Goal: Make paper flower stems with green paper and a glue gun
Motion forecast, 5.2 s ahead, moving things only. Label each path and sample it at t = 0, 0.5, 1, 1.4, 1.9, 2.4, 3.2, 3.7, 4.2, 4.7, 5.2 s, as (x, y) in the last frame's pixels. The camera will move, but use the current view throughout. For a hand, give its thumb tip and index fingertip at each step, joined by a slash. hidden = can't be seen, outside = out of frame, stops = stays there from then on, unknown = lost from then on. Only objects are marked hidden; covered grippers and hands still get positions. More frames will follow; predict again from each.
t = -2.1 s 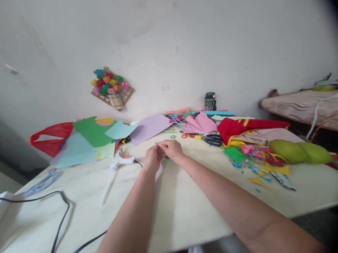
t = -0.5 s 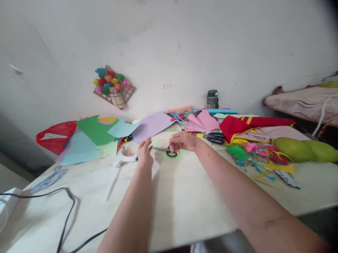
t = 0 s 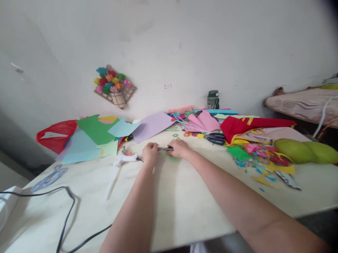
black-handled scissors with silver blades: (166, 149) (176, 143) (180, 140) (180, 140) (180, 140) (179, 141) (187, 140) (193, 140) stops
light green paper sheet: (172, 157) (172, 157) (168, 154) (166, 149) (164, 149) (168, 149) (171, 152) (162, 152) (165, 151) (167, 148) (169, 148)
left hand: (157, 143)/(158, 146) (167, 154)/(167, 157) (163, 154)/(163, 153) (159, 144)/(159, 144) (149, 141)/(146, 143) (152, 145)/(147, 144) (153, 152)/(152, 146) (152, 152)/(153, 147) (164, 151)/(165, 151) (161, 151)/(164, 150) (166, 152)/(166, 153)
right hand: (167, 153)/(168, 148) (180, 144)/(179, 140) (174, 156)/(173, 153) (175, 146)/(174, 144) (175, 145)/(171, 147) (179, 145)/(174, 143) (185, 139)/(184, 135) (169, 152)/(168, 153) (170, 151)/(169, 152) (176, 149)/(174, 150) (174, 151)/(174, 150)

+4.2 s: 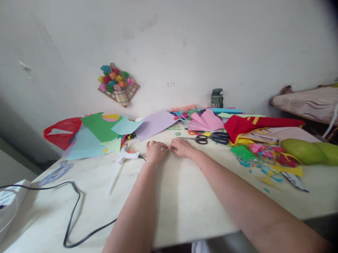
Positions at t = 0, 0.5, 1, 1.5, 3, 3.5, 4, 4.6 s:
light green paper sheet: (169, 149) (170, 145) (171, 145) (173, 145) (174, 145) (174, 145) (174, 145) (176, 142)
left hand: (167, 149)/(168, 149) (164, 149)/(166, 148) (168, 150)/(168, 151) (169, 149)/(167, 150) (169, 149)/(166, 151) (169, 149)/(166, 150) (167, 148)/(163, 141) (179, 152)/(181, 146)
right hand: (172, 149)/(171, 150) (178, 147)/(176, 148) (177, 149)/(176, 149) (177, 150)/(180, 149) (181, 150)/(183, 149) (181, 151)/(185, 150) (181, 152)/(186, 144) (181, 151)/(184, 133)

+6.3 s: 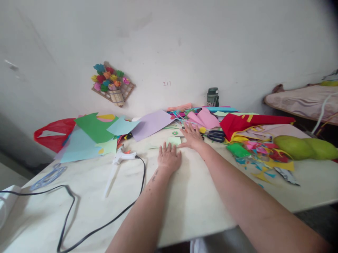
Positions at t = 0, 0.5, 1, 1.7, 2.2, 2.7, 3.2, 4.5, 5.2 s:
light green paper sheet: (170, 141) (168, 142) (162, 146) (160, 147) (161, 148) (160, 148) (160, 149) (163, 148) (163, 147)
left hand: (181, 152)/(175, 146) (175, 151)/(170, 145) (156, 152)/(158, 145) (155, 152)/(155, 149) (154, 153)/(155, 151) (155, 153)/(154, 153) (155, 154)/(154, 154) (160, 151)/(154, 147) (162, 151)/(157, 146)
right hand: (178, 146)/(180, 129) (173, 142)/(168, 132) (169, 149)/(161, 144) (165, 149)/(165, 150) (167, 150)/(169, 150) (164, 150)/(168, 150) (164, 150)/(168, 150) (164, 150)/(168, 149) (166, 149)/(166, 145)

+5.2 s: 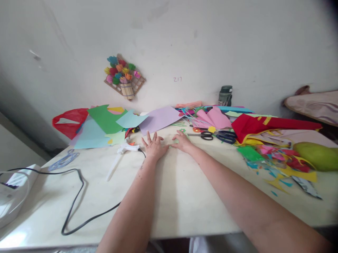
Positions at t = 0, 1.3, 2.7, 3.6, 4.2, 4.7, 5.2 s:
light green paper sheet: (170, 143) (170, 142) (162, 144) (161, 144) (163, 144) (165, 144) (167, 141)
left hand: (168, 146)/(163, 141) (165, 146)/(160, 142) (151, 146)/(149, 140) (151, 146)/(147, 139) (156, 146)/(150, 138) (158, 145)/(152, 136) (164, 144)/(162, 136)
right hand: (172, 145)/(172, 141) (177, 145)/(172, 139) (162, 154)/(159, 147) (162, 154)/(158, 148) (169, 152)/(164, 148) (175, 150)/(171, 147) (169, 150)/(166, 145)

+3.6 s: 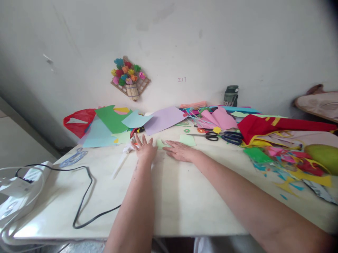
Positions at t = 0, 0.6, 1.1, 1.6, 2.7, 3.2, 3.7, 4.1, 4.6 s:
light green paper sheet: (166, 143) (168, 143) (170, 144) (172, 141) (171, 140) (174, 140) (175, 138) (179, 139) (178, 139)
left hand: (156, 146)/(152, 139) (161, 146)/(155, 138) (163, 145)/(157, 136) (169, 144)/(167, 136) (170, 146)/(167, 144) (171, 145)/(164, 142) (181, 147)/(178, 142) (182, 148)/(177, 142) (178, 146)/(177, 139)
right hand: (167, 153)/(163, 148) (173, 152)/(169, 148) (180, 150)/(176, 147) (174, 150)/(171, 145) (181, 148)/(178, 146) (185, 148)/(181, 146) (188, 150)/(182, 146) (195, 151)/(187, 148) (186, 146)/(183, 145)

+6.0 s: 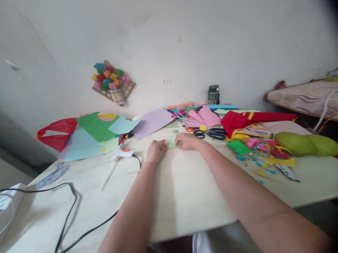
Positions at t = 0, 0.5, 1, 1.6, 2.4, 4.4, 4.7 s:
right hand: (180, 146)/(177, 145) (177, 144)/(175, 146) (179, 145)/(177, 146) (179, 145)/(177, 146) (175, 146)/(177, 146) (184, 140)/(184, 140) (179, 142)/(179, 142)

